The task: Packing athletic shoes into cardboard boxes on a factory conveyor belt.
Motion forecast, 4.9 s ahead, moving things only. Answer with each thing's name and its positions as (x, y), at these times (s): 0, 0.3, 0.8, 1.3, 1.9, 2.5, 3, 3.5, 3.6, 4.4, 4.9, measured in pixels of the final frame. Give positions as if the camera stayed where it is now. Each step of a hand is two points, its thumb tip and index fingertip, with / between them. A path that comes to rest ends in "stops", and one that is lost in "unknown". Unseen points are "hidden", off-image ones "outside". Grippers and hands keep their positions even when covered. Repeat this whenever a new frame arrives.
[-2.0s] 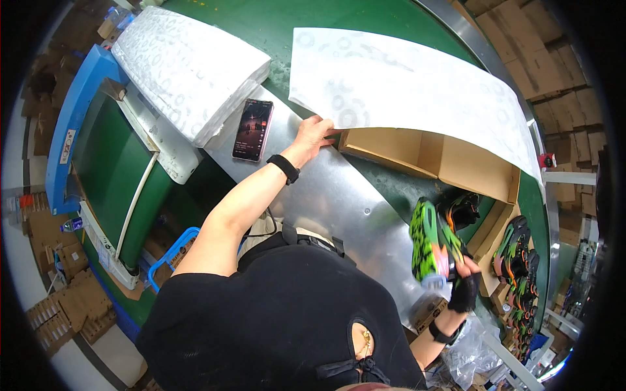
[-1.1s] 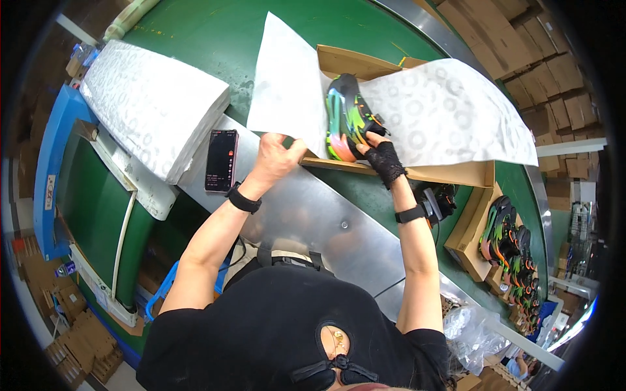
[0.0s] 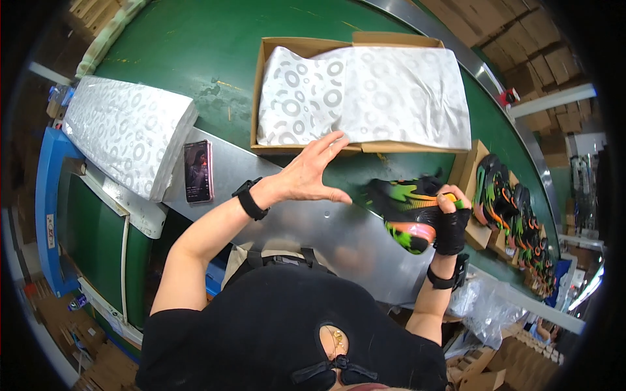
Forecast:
brown cardboard shoebox: (352, 96) (352, 96) (352, 96) (361, 91) (342, 117) (304, 93) (117, 149) (307, 185) (308, 184) (386, 196) (397, 194)
white patterned tissue sheet: (362, 98) (362, 98) (362, 98) (362, 98) (362, 98) (362, 98) (362, 98) (362, 98) (362, 98) (362, 98) (359, 167)
black and green sneaker: (409, 207) (368, 235) (318, 79) (323, 96) hidden hidden hidden hidden hidden (364, 203) (376, 201)
left hand: (343, 200)/(348, 141) (321, 247)/(345, 201) (306, 93)/(311, 96) (317, 104)/(314, 110) (294, 123)/(292, 132) (215, 97)/(243, 97) (75, 228)/(86, 209) (270, 217)/(265, 184) (274, 218)/(261, 181) (353, 171)/(351, 166) (375, 173)/(373, 174)
right hand: (439, 198)/(438, 198) (405, 216)/(400, 209) (378, 160)/(372, 163) (371, 157)/(381, 149) (378, 173)/(370, 149) (428, 152)/(440, 132) (406, 171)/(424, 151) (345, 251)/(339, 223) (348, 250)/(348, 223) (408, 251)/(407, 237) (399, 254)/(401, 240)

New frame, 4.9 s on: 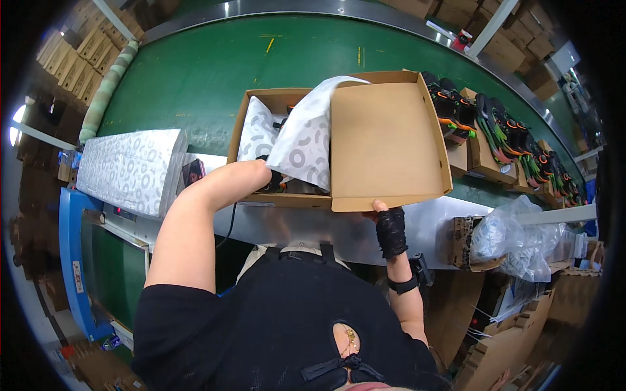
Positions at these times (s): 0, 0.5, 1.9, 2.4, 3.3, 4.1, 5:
brown cardboard shoebox: (342, 142) (344, 132) (344, 132) (344, 132) (287, 141) (119, 190) (98, 261)
white patterned tissue sheet: (301, 132) (287, 136) (309, 100) (334, 103) hidden hidden hidden
black and green sneaker: (278, 119) (250, 88) (212, 128) (307, 141) hidden hidden hidden
black and green sneaker: (399, 100) (399, 100) (399, 100) (399, 100) (399, 100) (399, 100) (295, 219)
black and green sneaker: (427, 91) (427, 91) (427, 91) (427, 91) (427, 91) (427, 91) (315, 190)
left hand: (324, 136)/(331, 143) (254, 147)/(234, 112) (206, 145)/(213, 134) (308, 140)/(307, 145) (251, 146)/(257, 153) (116, 247)/(113, 235) (315, 159)/(313, 146)
right hand: (377, 202)/(378, 192) (344, 251)/(335, 242) (322, 152)/(338, 117) (338, 219)/(338, 205) (346, 185)/(334, 168) (413, 131)/(425, 111) (339, 234)/(339, 217)

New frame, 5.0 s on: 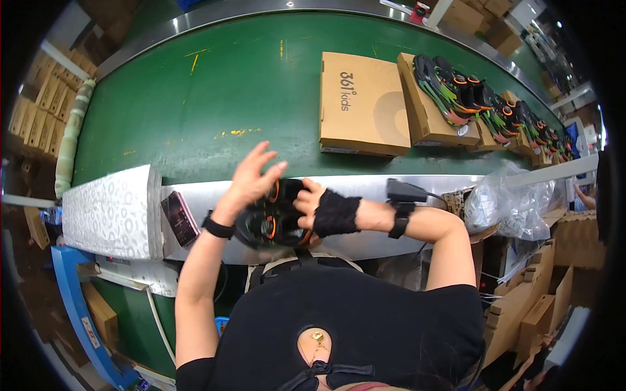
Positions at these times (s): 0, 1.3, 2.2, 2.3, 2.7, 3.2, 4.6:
brown cardboard shoebox: (363, 104) (299, 108) (293, 113) (296, 112) (298, 111) (299, 110) (183, 136)
bunch of white desiccant packets: hidden hidden hidden (518, 179) (407, 198) (406, 205) hidden
left hand: (277, 166)/(273, 153) (272, 172)/(266, 165) (271, 174)/(264, 163) (267, 173)/(261, 164) (257, 173)/(253, 162) (251, 172)/(247, 162) (139, 211)/(127, 211)
right hand: (318, 235)/(314, 218) (504, 195)/(498, 192) (494, 191)/(502, 182) (517, 163)/(527, 160) (410, 196)/(426, 191) (413, 203)/(433, 208) (263, 166)/(253, 142)

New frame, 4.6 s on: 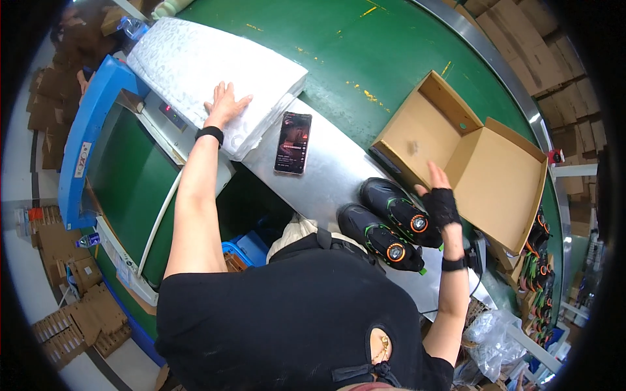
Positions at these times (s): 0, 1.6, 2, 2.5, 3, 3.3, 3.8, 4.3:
black and green sneaker: (379, 238) (379, 238) (379, 238) (379, 238) (375, 238) (383, 185) hidden hidden
white patterned tissue sheet: (217, 76) (489, 144) (501, 121) (478, 130) (474, 141) (462, 132) (472, 118) (451, 129)
left hand: (246, 98)/(228, 86) (398, 144)/(422, 112) (414, 62)/(431, 54) (364, 99)/(347, 100) (365, 98)/(366, 100) (344, 102)/(345, 111) (412, 128)/(400, 123) (395, 147)/(400, 130)
right hand: (422, 187)/(432, 161) (552, 215)/(546, 215) (542, 232)/(544, 231) (535, 258)/(532, 257) (385, 271)/(393, 265) (418, 217)/(423, 220) (394, 132)/(396, 136) (460, 229)/(463, 225)

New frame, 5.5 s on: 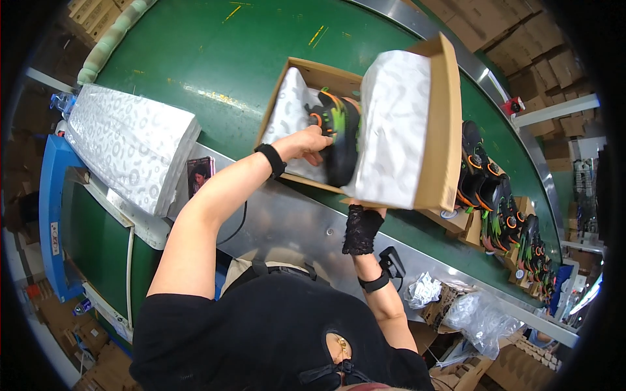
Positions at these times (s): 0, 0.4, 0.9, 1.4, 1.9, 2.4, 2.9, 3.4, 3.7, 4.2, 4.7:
brown cardboard shoebox: (364, 127) (332, 129) (337, 128) (137, 134) (90, 261) (90, 261) hidden hidden hidden hidden hidden
brown cardboard shoebox: (452, 217) (452, 217) (452, 217) (452, 217) (452, 217) (452, 217) (416, 159) (368, 174) (349, 180) stops
black and green sneaker: hidden (441, 156) (441, 156) (441, 156) (438, 159) (301, 260) stops
black and green sneaker: hidden (472, 156) (472, 156) (472, 156) (477, 176) (316, 223) (322, 228) stops
left hand: (330, 137)/(324, 140) (294, 129)/(290, 137) (294, 119)/(307, 127) (96, 188)/(110, 171) (126, 214)/(132, 209) (347, 208)/(335, 192) (362, 220)/(350, 198) (327, 200)/(314, 186) (281, 197)/(277, 187) (162, 164)/(144, 151) (90, 163)/(94, 165)
right hand: (350, 200)/(365, 189) (355, 191)/(347, 167) (370, 184)/(364, 156) (437, 188)/(456, 173) (447, 184)/(461, 179) (341, 277)/(348, 260) (397, 196)/(413, 168) (427, 259)/(431, 256) (404, 271)/(415, 271) (415, 277)/(422, 277) (426, 283)/(428, 282)

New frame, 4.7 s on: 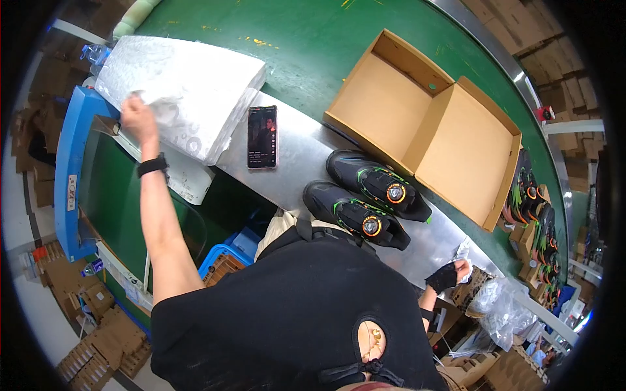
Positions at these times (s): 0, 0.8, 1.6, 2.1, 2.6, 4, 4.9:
brown cardboard shoebox: (425, 127) (425, 127) (425, 127) (425, 127) (425, 127) (425, 127) (399, 89)
black and green sneaker: (356, 215) (356, 215) (356, 215) (390, 132) hidden hidden hidden
black and green sneaker: (379, 186) (379, 186) (379, 186) (379, 186) (379, 186) (380, 138) hidden
white patterned tissue sheet: (178, 90) (414, 61) (446, 113) (457, 121) (444, 100) (466, 102) (466, 102)
left hand: (139, 93)/(142, 97) (434, 100)/(441, 54) (325, 58)/(320, 62) (318, 79)/(319, 78) (369, 129)/(358, 117) (357, 158)/(353, 122) (358, 75)/(360, 87)
right hand: (461, 261)/(462, 261) (498, 103)/(495, 107) (429, 245)/(434, 238) (409, 179)/(405, 180) (359, 119)/(360, 117) (462, 169)/(479, 160) (438, 165)/(449, 144)

